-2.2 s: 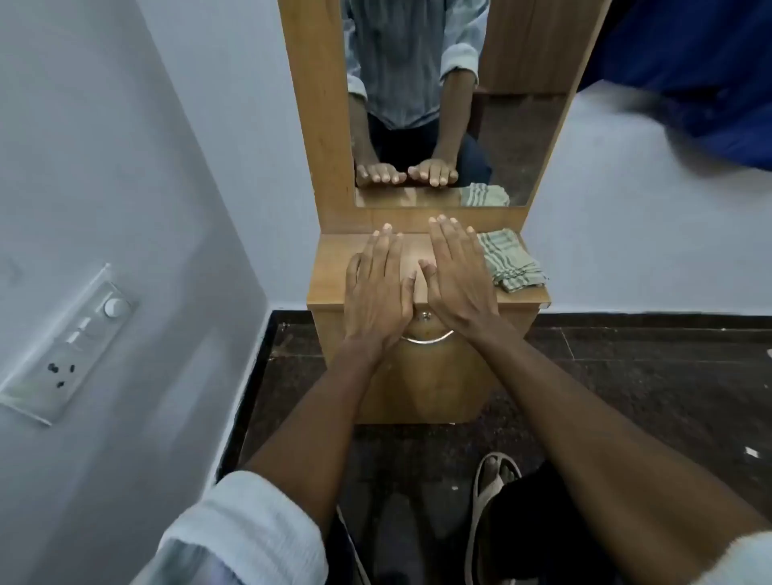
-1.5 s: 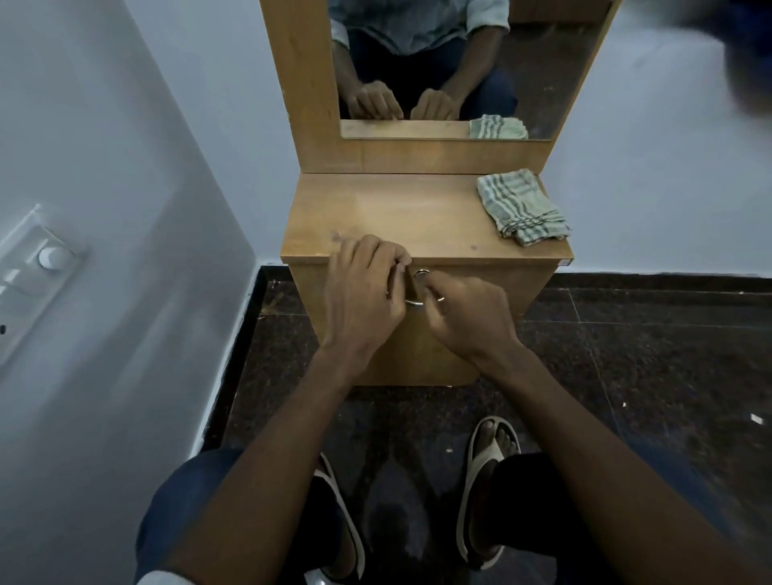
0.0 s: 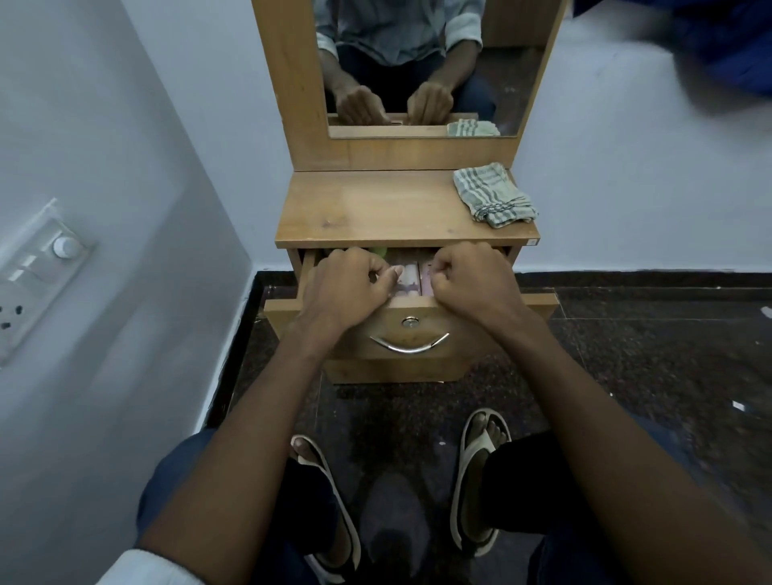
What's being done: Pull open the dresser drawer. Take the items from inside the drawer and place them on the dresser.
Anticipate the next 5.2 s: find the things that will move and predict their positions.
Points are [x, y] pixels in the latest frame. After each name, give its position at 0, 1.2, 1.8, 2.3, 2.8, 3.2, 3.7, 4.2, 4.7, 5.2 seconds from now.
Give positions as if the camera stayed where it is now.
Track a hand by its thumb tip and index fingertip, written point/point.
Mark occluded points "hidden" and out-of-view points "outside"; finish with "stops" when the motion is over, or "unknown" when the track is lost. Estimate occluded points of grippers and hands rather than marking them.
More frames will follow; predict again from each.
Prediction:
wooden drawer with metal handle: [410, 318] [417, 405] stops
clear plastic compartment box: [404, 280] [404, 280] [404, 280] [389, 349] [400, 341] [406, 259] [414, 192] [413, 180] [424, 179] [414, 178]
left hand: [398, 265]/[388, 292] [415, 339]/[422, 341] [348, 303]/[360, 304] [365, 305]/[378, 302] [398, 295]/[389, 294] [399, 247]/[390, 241] [416, 225]/[399, 185] [412, 203]/[397, 177] [416, 208]/[412, 186] [414, 338]/[429, 324]
right hand: [441, 275]/[434, 283] [460, 299]/[460, 299] [409, 300]/[400, 301] [382, 346]/[399, 324] [401, 321]/[406, 314] [421, 226]/[425, 242] [425, 211]/[420, 204] [425, 201]/[425, 200] [447, 207]/[449, 186] [448, 298]/[438, 305]

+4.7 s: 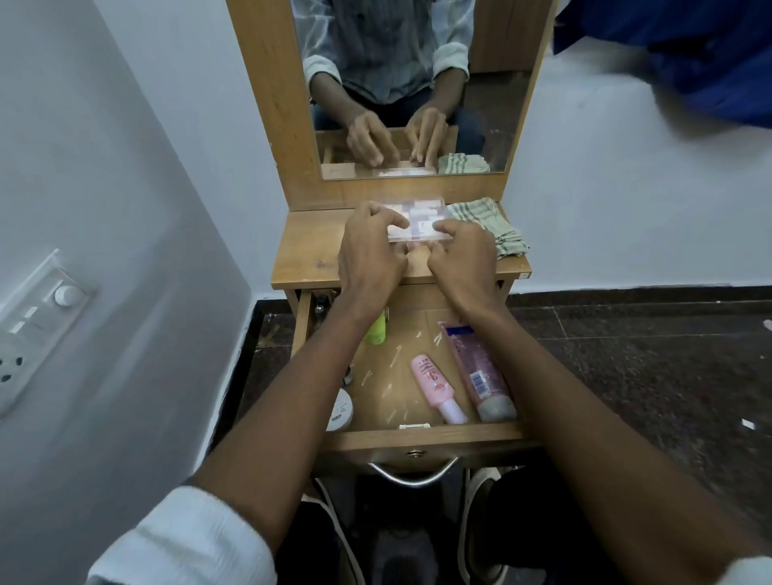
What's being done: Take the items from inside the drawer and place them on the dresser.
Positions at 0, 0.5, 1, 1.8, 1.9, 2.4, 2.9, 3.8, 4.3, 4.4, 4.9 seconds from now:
small pink bottle with pale cap: [437, 387] [437, 387] [437, 391] [417, 334] [414, 326] [368, 257] [336, 224] [331, 207] [304, 208] [288, 206] [257, 204]
large pink lotion tube: [478, 372] [478, 372] [479, 388] [482, 411] [481, 408] [448, 295] [420, 248] [385, 247] [376, 244] [359, 227] [303, 222]
left hand: [408, 246]/[404, 226] [411, 374]/[425, 360] [416, 398]/[430, 368] [420, 318]/[413, 312] [417, 309]/[410, 306] [355, 233]/[359, 240] [314, 213]/[308, 214] [312, 201]/[305, 209] [283, 211]/[279, 216] [269, 210]/[266, 217] [243, 207]/[239, 218]
right hand: [439, 245]/[440, 224] [443, 334]/[434, 342] [446, 339]/[450, 337] [431, 367]/[456, 326] [427, 360]/[455, 321] [461, 247]/[468, 241] [467, 241]/[480, 234] [385, 236]/[404, 210] [376, 258]/[375, 223] [354, 248]/[357, 211] [312, 235]/[304, 207]

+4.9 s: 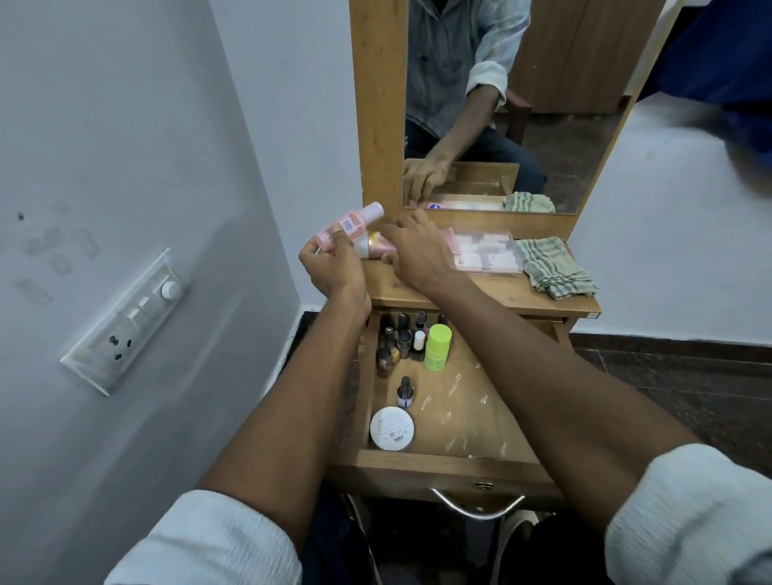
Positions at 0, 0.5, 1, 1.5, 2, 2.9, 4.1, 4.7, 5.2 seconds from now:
small pink bottle with pale cap: [350, 226] [365, 229] [390, 232] [409, 263] [407, 257] [409, 265] stops
large pink lotion tube: [384, 245] [398, 238] [413, 235] stops
round white jar: [392, 428] [392, 428] [392, 428] [392, 428] [392, 428] [392, 428] [392, 428] [428, 429] [477, 370]
left hand: [335, 227]/[327, 236] [353, 232]/[339, 235] [394, 241]/[379, 236] [388, 270]/[398, 250] [394, 258]/[396, 248] [428, 345]/[433, 340] [398, 384]/[413, 366] [427, 350]/[434, 339] [444, 371]/[451, 346]
right hand: [389, 257]/[384, 231] [409, 247]/[408, 221] [394, 233]/[409, 217] [428, 268]/[429, 257] [428, 265]/[423, 255] [429, 353]/[436, 331] [410, 406]/[409, 401] [429, 451]/[426, 418] [466, 388]/[476, 359]

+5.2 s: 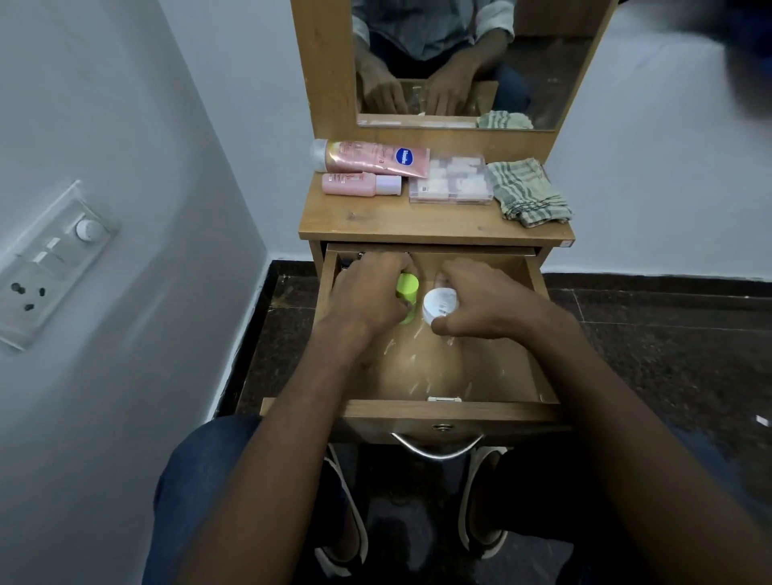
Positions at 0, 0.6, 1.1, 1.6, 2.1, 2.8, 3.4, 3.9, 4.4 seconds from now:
lime green cylindrical bottle: [408, 294] [446, 179] [443, 180] [427, 176] stops
round white jar: [442, 306] [473, 208] [473, 211] stops
black nail polish bottle with white-blue label: [366, 326] [366, 326] [366, 326] [366, 326] [366, 326] [364, 318] [386, 284] [392, 206] [386, 194]
brown nail polish with wide dark cap: hidden hidden hidden hidden hidden [341, 301] [343, 289] [371, 205] [370, 192]
left hand: [407, 309]/[414, 282] [440, 191]/[445, 127] [444, 211]/[431, 150] [381, 273]/[392, 264] [355, 284]/[358, 266] [344, 309]/[348, 287] [352, 292]/[338, 277] [376, 201]/[378, 180] [377, 214]/[366, 184]
right hand: [429, 325]/[440, 294] [460, 218]/[475, 192] [459, 224]/[479, 197] [402, 280]/[402, 284] [400, 292]/[391, 276] [362, 324]/[363, 313] [386, 295]/[386, 280] [399, 217]/[403, 183] [401, 216]/[407, 174]

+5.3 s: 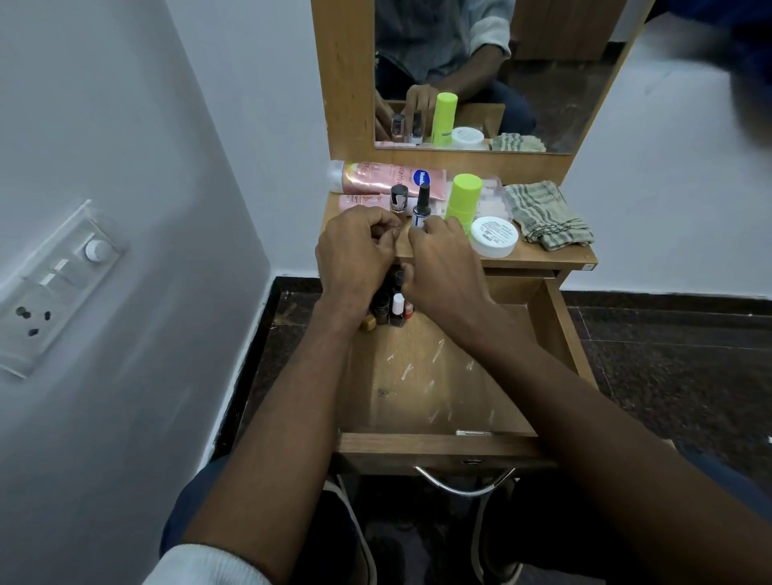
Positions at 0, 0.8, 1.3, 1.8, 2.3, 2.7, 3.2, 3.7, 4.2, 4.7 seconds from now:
yellow nail polish with black cap: [368, 321] [364, 318] [366, 312] [368, 230] [369, 218] [361, 211] [353, 208] stops
dark nail polish with white cap: [398, 309] [395, 314] [406, 312] [407, 235] [400, 227] [392, 226] [380, 224] [345, 217] [346, 208] [346, 205]
left hand: [395, 227]/[399, 221] [365, 310]/[372, 280] [369, 298]/[371, 279] [380, 210]/[373, 187] [380, 238]/[373, 207] [375, 232]/[371, 202] [363, 229]/[354, 208] [355, 232]/[348, 218] [349, 223]/[348, 202] [369, 272]/[373, 266]
right hand: [411, 266]/[415, 244] [401, 312]/[403, 301] [420, 307]/[406, 302] [415, 230]/[408, 211] [408, 240]/[409, 205] [401, 246]/[409, 225] [385, 249]/[395, 226] [390, 257]/[386, 246] [388, 262]/[381, 261] [418, 298]/[412, 293]

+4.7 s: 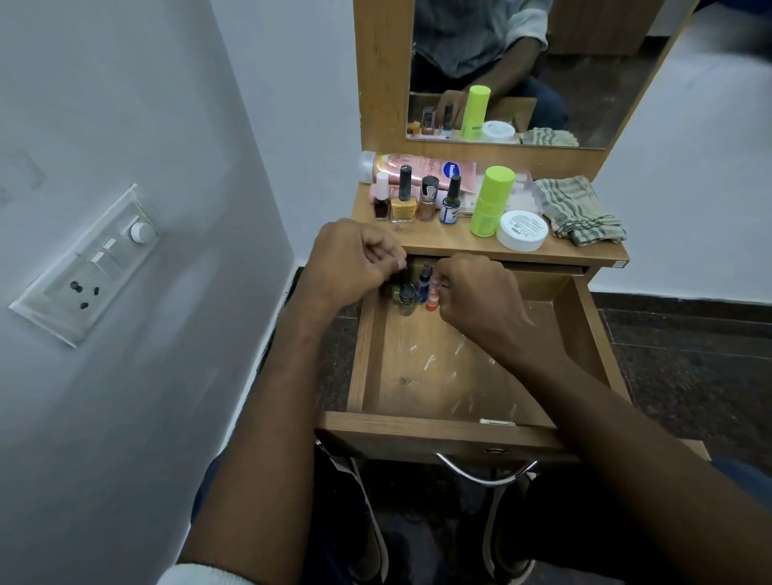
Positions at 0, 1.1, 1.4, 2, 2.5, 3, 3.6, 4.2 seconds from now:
grey glitter nail polish with black cap: [408, 297] [408, 297] [409, 298] [422, 235] [426, 217] stops
pink and red lip balm stick: [433, 296] [436, 295] [438, 300] [448, 228] [446, 219] [445, 211] stops
left hand: [397, 261]/[401, 256] [415, 307]/[412, 283] [408, 303]/[415, 286] [429, 233]/[427, 208] [424, 222]/[424, 189] [419, 224]/[419, 181] [419, 226]/[416, 180] [417, 273]/[432, 256]
right hand: [444, 289]/[438, 284] [428, 301]/[435, 281] [439, 304]/[444, 288] [453, 213]/[458, 204] [444, 220]/[450, 189] [447, 226]/[449, 175] [457, 234]/[460, 184] [460, 293]/[450, 269]

